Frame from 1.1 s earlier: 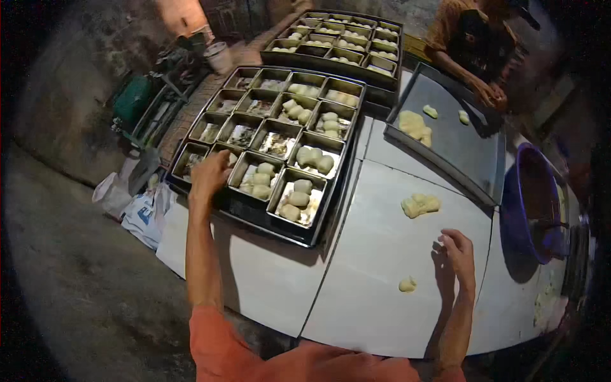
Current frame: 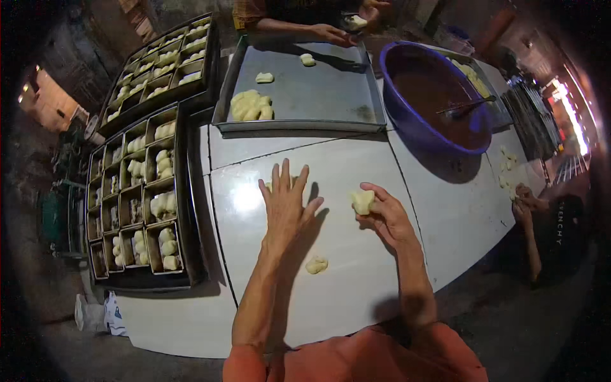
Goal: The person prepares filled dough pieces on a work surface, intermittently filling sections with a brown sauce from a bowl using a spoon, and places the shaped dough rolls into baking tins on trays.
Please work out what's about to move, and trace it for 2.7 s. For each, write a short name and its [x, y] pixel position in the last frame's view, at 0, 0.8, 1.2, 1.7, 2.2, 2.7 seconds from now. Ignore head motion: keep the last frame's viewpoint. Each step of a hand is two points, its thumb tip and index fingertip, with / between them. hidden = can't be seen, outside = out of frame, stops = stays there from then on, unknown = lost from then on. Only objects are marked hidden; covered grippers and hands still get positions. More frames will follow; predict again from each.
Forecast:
pale dough piece for filling: [362, 202] [427, 194] [430, 125] [440, 140] [372, 202] [357, 220]
left hand: [320, 199]/[309, 173] [444, 203]/[420, 164] [389, 207]/[383, 197] [409, 188]/[408, 186] [361, 202]/[363, 195] [353, 204]/[354, 203]
right hand: [368, 202]/[360, 189] [441, 182]/[434, 176] [428, 124]/[426, 121] [442, 123]/[438, 127] [369, 212]/[372, 190] [359, 226]/[355, 215]

